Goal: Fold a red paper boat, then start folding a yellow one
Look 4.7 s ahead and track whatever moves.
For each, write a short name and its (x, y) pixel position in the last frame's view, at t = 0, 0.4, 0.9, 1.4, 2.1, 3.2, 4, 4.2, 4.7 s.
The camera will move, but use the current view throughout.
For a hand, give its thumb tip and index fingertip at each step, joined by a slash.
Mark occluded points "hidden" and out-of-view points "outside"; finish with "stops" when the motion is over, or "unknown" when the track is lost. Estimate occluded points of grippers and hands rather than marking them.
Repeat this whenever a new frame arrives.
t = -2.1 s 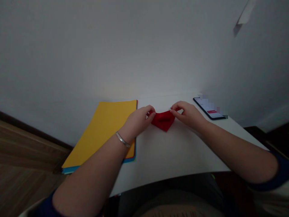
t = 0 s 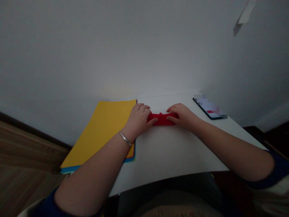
left hand: (156, 119)/(151, 115) (159, 123)/(154, 120) (157, 122)/(158, 114) (162, 124)/(158, 117) (156, 124)/(154, 116) (148, 123)/(149, 118) (139, 118)/(145, 119) (137, 119)/(144, 119) (142, 115)/(146, 112)
right hand: (166, 119)/(170, 118) (167, 122)/(168, 118) (166, 121)/(167, 118) (164, 124)/(166, 118) (169, 124)/(169, 116) (173, 123)/(173, 114) (176, 115)/(178, 116) (177, 114)/(179, 115) (179, 113)/(180, 115)

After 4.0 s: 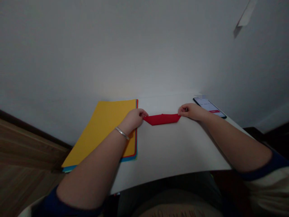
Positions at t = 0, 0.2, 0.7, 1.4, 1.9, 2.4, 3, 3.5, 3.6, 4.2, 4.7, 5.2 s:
red paper boat: (162, 119) (162, 119) (163, 116) (165, 118) (167, 120) (165, 107) (167, 107) (166, 111) (166, 110) (166, 112) (166, 112) (166, 106)
left hand: (143, 116)/(147, 117) (140, 117)/(146, 117) (145, 113)/(149, 111) (158, 121)/(157, 115) (157, 117)/(156, 115) (159, 110)/(158, 105) (174, 114)/(170, 107) (173, 113)/(173, 109) (173, 113)/(172, 108) (166, 110)/(165, 109) (168, 111)/(166, 110) (175, 117)/(162, 100)
right hand: (178, 114)/(180, 115) (179, 113)/(181, 114) (181, 112)/(182, 114) (171, 112)/(171, 117) (171, 114)/(168, 111) (169, 111)/(164, 107) (166, 110)/(164, 109) (167, 109)/(164, 108) (167, 109)/(164, 108) (169, 109)/(165, 108) (170, 113)/(163, 109) (167, 114)/(163, 107)

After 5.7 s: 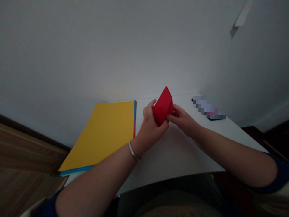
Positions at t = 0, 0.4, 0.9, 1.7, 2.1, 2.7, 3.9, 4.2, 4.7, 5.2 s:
red paper boat: (163, 107) (165, 105) (163, 109) (164, 110) (164, 111) (163, 111) (163, 114) (164, 117) stops
left hand: (168, 121)/(159, 101) (167, 119)/(157, 104) (165, 115)/(163, 114) (164, 113)/(164, 114) (161, 109)/(167, 113) (158, 107)/(164, 110) (157, 114)/(154, 102) (151, 119)/(155, 118) (151, 115)/(151, 118) (152, 115)/(153, 109)
right hand: (163, 117)/(164, 109) (164, 117)/(166, 106) (166, 116)/(163, 114) (169, 111)/(164, 112) (172, 109)/(164, 111) (173, 108)/(165, 110) (168, 120)/(167, 119) (170, 115)/(167, 109) (175, 112)/(174, 115) (170, 115)/(168, 110)

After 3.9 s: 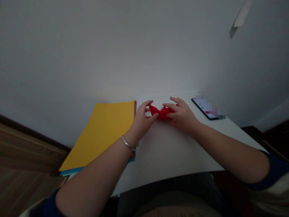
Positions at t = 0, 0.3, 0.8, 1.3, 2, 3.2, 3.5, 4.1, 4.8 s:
left hand: (156, 114)/(153, 102) (150, 118)/(154, 118) (150, 115)/(151, 118) (151, 115)/(152, 109) (147, 113)/(147, 104) (153, 120)/(157, 112) (152, 121)/(158, 117) (147, 118)/(153, 120) (144, 113)/(147, 114)
right hand: (167, 120)/(166, 118) (169, 115)/(166, 109) (174, 112)/(174, 115) (169, 115)/(167, 110) (170, 118)/(168, 107) (167, 121)/(166, 119) (166, 126)/(163, 115) (173, 118)/(166, 113) (173, 115)/(171, 115)

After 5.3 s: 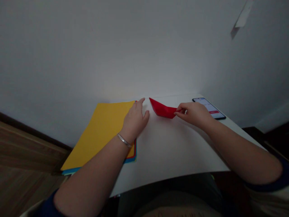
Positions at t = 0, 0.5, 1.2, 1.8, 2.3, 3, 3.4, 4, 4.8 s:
red paper boat: (163, 110) (180, 102) (186, 99) stops
left hand: (147, 111)/(145, 101) (149, 122)/(147, 118) (149, 123)/(147, 119) (144, 120)/(139, 114) (138, 126)/(137, 118) (138, 116)/(137, 112) (135, 105)/(137, 104) (134, 107)/(135, 105) (135, 107)/(136, 105)
right hand: (176, 113)/(178, 113) (185, 107)/(188, 108) (192, 105)/(194, 103) (171, 119)/(167, 112) (170, 120)/(167, 112) (161, 133)/(152, 127) (140, 132)/(135, 131) (138, 130)/(135, 134) (135, 128)/(134, 131)

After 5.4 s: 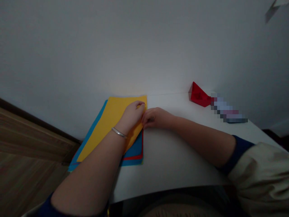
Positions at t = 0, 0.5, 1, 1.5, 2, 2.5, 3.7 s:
yellow paper sheet: (117, 124) (121, 123) (120, 123) (116, 123) (132, 122) (163, 125) (179, 127)
yellow paper sheet: hidden hidden (148, 149) (141, 150) (147, 150) (120, 123) (120, 126)
left hand: (143, 105)/(145, 104) (146, 112)/(145, 113) (142, 110)/(142, 111) (141, 108)/(140, 109) (146, 112)/(143, 110) (151, 116)/(147, 109) (156, 120)/(154, 111)
right hand: (144, 127)/(145, 127) (148, 128)/(150, 127) (152, 124)/(150, 126) (146, 124)/(143, 124) (167, 124)/(162, 123) (189, 118)/(180, 119) (176, 125)/(171, 115)

